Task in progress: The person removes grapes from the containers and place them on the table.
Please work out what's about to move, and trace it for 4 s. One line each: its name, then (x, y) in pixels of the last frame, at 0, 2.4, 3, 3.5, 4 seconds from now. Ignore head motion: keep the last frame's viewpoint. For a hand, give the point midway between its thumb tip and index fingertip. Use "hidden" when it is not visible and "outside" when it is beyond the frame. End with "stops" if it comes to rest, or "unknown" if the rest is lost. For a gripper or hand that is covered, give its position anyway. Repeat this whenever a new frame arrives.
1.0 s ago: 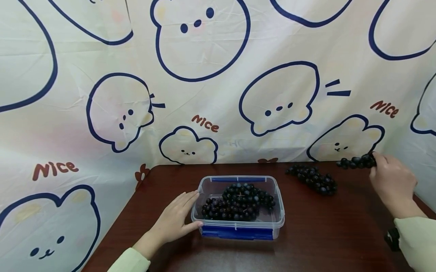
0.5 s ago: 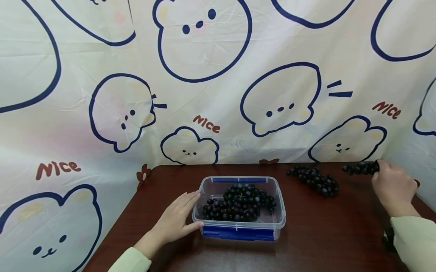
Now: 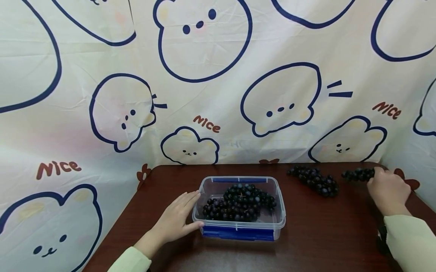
long bunch of dark green-black grapes: (368, 175) hidden hidden (368, 190) (368, 190)

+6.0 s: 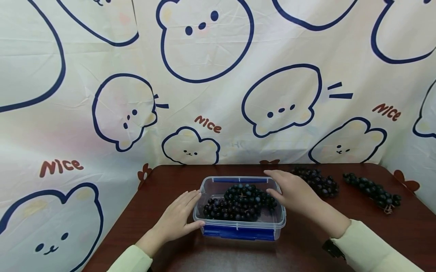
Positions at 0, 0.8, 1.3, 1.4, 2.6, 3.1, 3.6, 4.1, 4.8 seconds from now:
right hand: (261, 181) (236, 201) (229, 208) (228, 210) (221, 212) stops

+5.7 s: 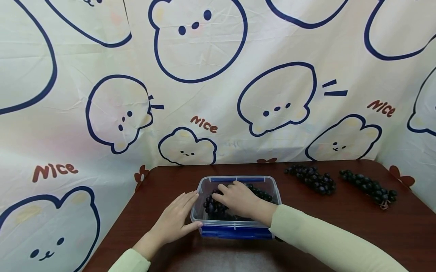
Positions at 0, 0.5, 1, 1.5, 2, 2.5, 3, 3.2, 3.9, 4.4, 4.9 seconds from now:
bunch of dark purple grapes: (226, 206) (228, 204) (230, 203) (232, 202) (234, 198) (239, 193) (244, 187) (247, 183) (262, 168) (277, 165) (296, 168)
right hand: (215, 203) (215, 197) (217, 194) (219, 194) (223, 191) (228, 184) (235, 175) (239, 171) (258, 160) (275, 156) (295, 162)

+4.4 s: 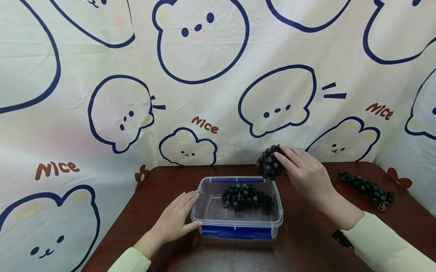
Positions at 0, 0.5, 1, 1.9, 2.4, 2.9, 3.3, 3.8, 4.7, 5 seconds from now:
bunch of dark purple grapes: (277, 165) (295, 168) (308, 173) (310, 184) (312, 194) (309, 200) (310, 204) stops
right hand: (276, 157) (295, 162) (309, 168) (308, 178) (309, 188) (306, 194) (306, 197) (307, 203) (309, 211) (308, 211)

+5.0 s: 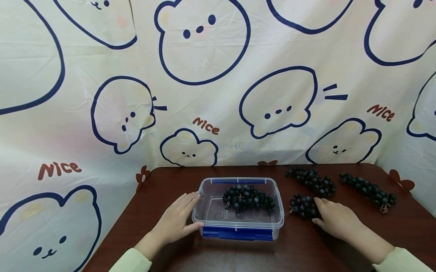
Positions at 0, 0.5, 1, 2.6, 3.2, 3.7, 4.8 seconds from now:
right hand: (310, 212) (307, 209) (304, 203) (258, 183) (243, 191) (240, 194) (237, 199)

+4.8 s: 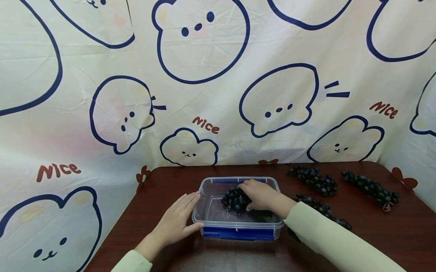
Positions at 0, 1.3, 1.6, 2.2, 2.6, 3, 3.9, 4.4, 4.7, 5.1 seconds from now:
bunch of dark blue-black grapes: (244, 199) (243, 201) (243, 202) (243, 202) (245, 203) (244, 203) (244, 196) (245, 193) (247, 189) (250, 182)
right hand: (238, 198) (239, 197) (240, 198) (239, 198) (236, 194) (233, 193) (235, 188) (237, 185) (239, 181) (243, 172)

